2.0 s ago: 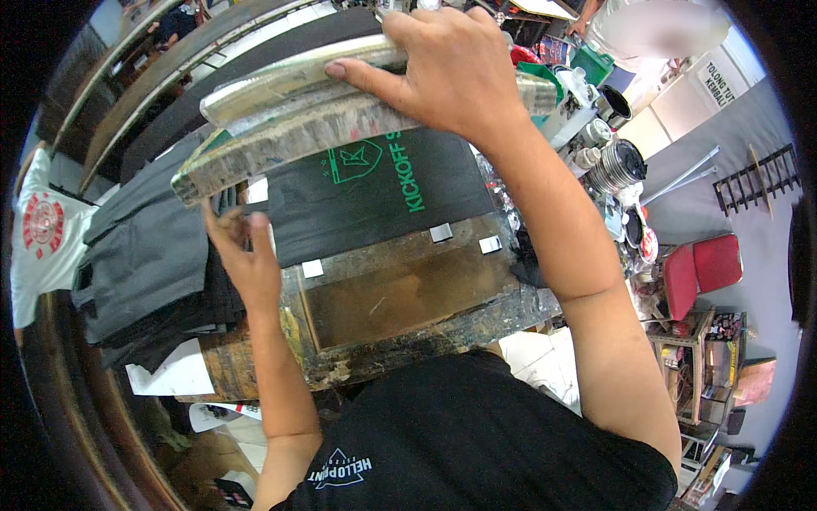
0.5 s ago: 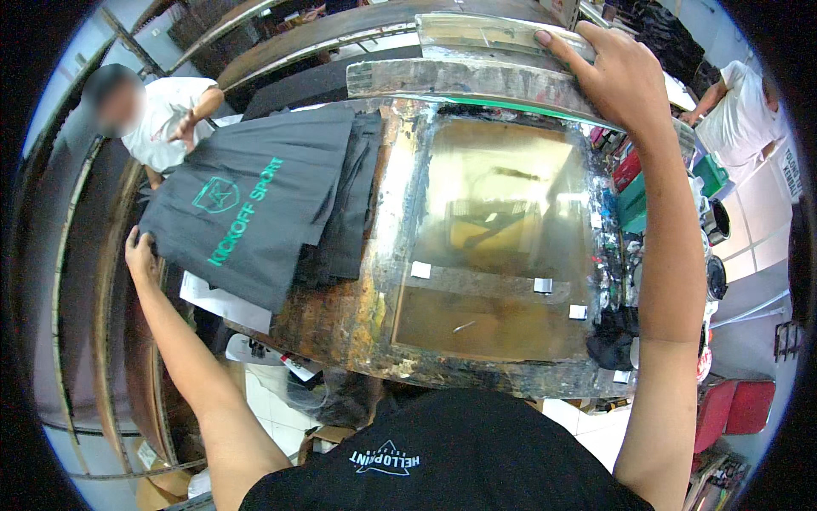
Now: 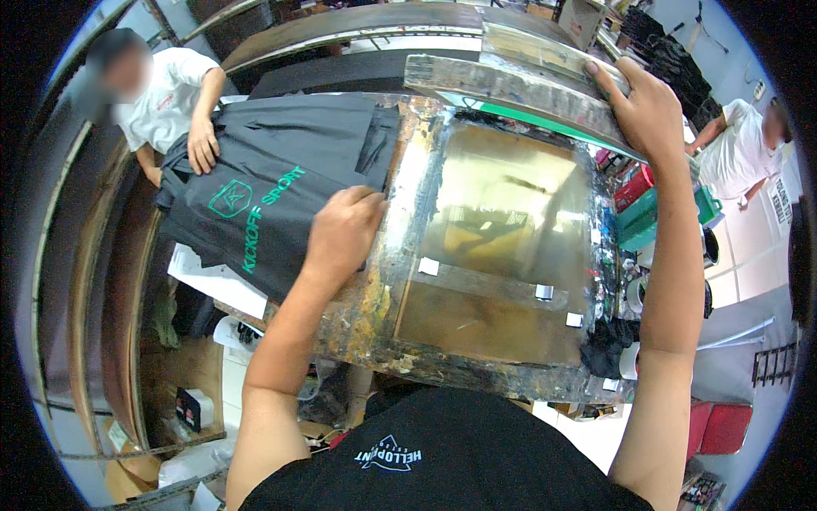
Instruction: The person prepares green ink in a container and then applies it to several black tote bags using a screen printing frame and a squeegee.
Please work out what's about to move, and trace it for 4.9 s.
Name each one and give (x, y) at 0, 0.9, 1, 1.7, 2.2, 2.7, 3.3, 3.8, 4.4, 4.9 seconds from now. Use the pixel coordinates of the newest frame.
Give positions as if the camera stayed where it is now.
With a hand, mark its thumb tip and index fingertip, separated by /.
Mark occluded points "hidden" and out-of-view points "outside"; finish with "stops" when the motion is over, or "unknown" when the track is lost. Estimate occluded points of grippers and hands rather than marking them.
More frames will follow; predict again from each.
black tote bag: hidden (284, 158) (289, 157) (394, 187) (484, 216) (502, 209) (511, 216) (510, 216) (509, 215) (502, 211)
left hand: (382, 209)/(379, 196) (321, 216)/(296, 200) (321, 216)/(299, 202) (500, 237)/(484, 231) (504, 219)/(496, 196) (514, 216)/(497, 167) (531, 264)/(521, 228) unknown
right hand: (592, 69)/(617, 73) (590, 70)/(619, 81) (591, 70)/(619, 82) (586, 70)/(610, 73) (585, 59)/(617, 99) (589, 55)/(615, 94) (596, 56)/(623, 100) (585, 58)/(616, 97) (587, 62)/(609, 89) (584, 59)/(608, 87)

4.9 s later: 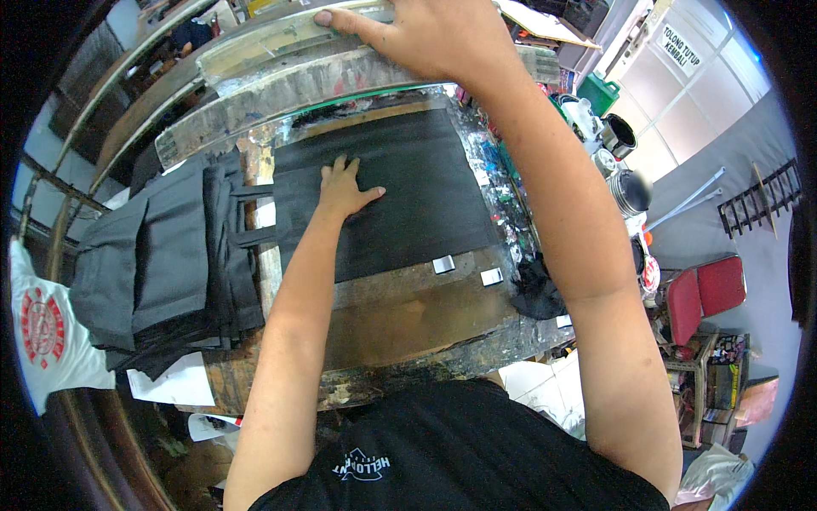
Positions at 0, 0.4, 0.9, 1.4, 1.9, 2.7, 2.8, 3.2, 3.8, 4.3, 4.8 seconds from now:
wooden screen printing frame: (351, 84) (350, 87) (353, 98) (362, 166) (372, 194) (377, 202) (379, 200) stops
wooden squeegee: (325, 36) (328, 36) (333, 51) (363, 181) (381, 234) (350, 121) (350, 117) (351, 116) (354, 121) (363, 180) (385, 252)
black tote bag: (380, 194) (381, 194) (381, 194) (257, 212) stops
left hand: (380, 193)/(355, 162) (384, 194)/(356, 158) (391, 193)/(355, 152) (287, 264)/(249, 227) (334, 314)/(282, 287) (333, 324)/(281, 296) (334, 324)/(283, 294) (317, 273)/(268, 234) (344, 124)/(315, 126) (355, 189)/(322, 186) (373, 267)/(337, 264)
right hand: (321, 15)/(394, 22) (338, 27)/(397, 8) (341, 42)/(403, 28) (384, 192)/(417, 152) (429, 243)/(418, 207) (386, 113)/(374, 96) (384, 114)/(373, 92) (391, 110)/(378, 91) (384, 115)/(376, 103) (404, 175)/(395, 162) (426, 244)/(419, 238)

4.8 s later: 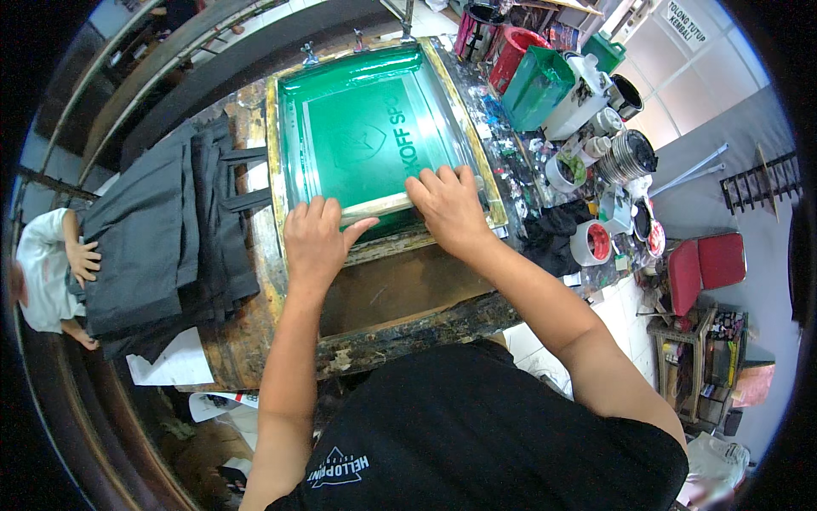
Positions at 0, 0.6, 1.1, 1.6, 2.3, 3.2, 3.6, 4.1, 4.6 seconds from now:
wooden screen printing frame: (377, 147) (374, 150) (374, 141) (352, 79) (343, 30) (325, 34) (348, 27) (346, 36) (333, 39)
wooden squeegee: (383, 207) (394, 230) (383, 202) (324, 19) outside outside outside stops
black tote bag: (250, 179) (250, 179) (250, 179) (250, 179) (375, 145) (147, 250) (100, 261) stops
black tote bag: (147, 236) (147, 236) (147, 236) (147, 236) (147, 236) (147, 236) (147, 236) (145, 238) (120, 238)
left hand: (371, 223)/(332, 222) (326, 286)/(279, 251) (303, 260)/(248, 236) (280, 209)/(225, 190) (312, 216)/(281, 208) (66, 310)/(53, 310) (116, 323)/(113, 319) (178, 305)/(164, 281) (150, 264)/(146, 237)
right hand: (427, 198)/(419, 191) (407, 262)/(421, 219) (395, 226)/(428, 179) (322, 12)/(416, 7) outside outside outside outside outside

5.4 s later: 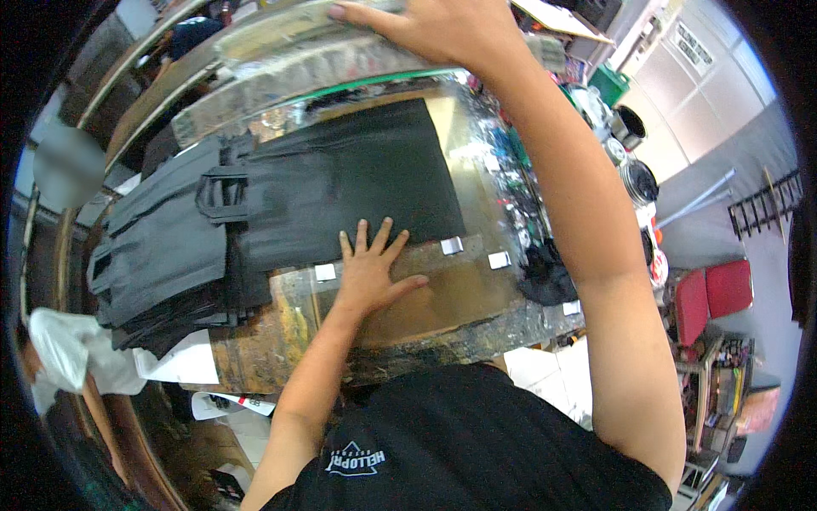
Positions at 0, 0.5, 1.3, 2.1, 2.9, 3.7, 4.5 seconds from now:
wooden squeegee: (338, 23) (330, 18) (314, 18) (318, 25) (321, 22) (339, 22) (330, 18)
black tote bag: (351, 185) (388, 180) (391, 179) (395, 178) (401, 173) (388, 165) (389, 168)
left hand: (426, 280)/(402, 229) (463, 274)/(440, 219) (397, 167)/(369, 139) (406, 170)/(370, 136) (382, 130)/(372, 141) (392, 192)/(369, 160) (283, 178)/(263, 196)
right hand: (333, 16)/(416, 18) outside/(417, 16) outside/(409, 2) outside/(414, 9) (335, 1)/(419, 13) (335, 6)/(419, 16) outside/(418, 10)

